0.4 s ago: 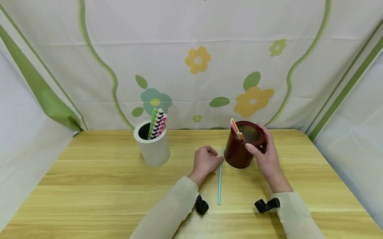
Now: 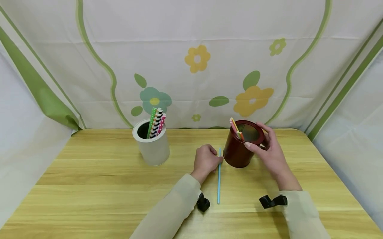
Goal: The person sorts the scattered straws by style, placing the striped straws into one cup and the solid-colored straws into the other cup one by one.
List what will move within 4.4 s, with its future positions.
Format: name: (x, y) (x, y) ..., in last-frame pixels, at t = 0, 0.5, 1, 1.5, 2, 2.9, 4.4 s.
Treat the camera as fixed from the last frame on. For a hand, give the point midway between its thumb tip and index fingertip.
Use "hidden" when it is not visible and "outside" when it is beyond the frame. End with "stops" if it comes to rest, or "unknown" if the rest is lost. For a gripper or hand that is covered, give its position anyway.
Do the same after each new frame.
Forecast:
light blue straw: (220, 175) (216, 174) (215, 174) (216, 174) (213, 162) (209, 135) (226, 124)
left hand: (220, 159) (221, 160) (220, 156) (214, 155) (207, 143) (200, 122) (218, 116)

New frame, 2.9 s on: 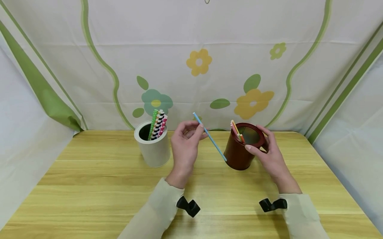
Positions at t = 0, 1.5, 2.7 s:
light blue straw: (210, 137) (227, 126) (237, 135)
left hand: (201, 124) (219, 118) (235, 131)

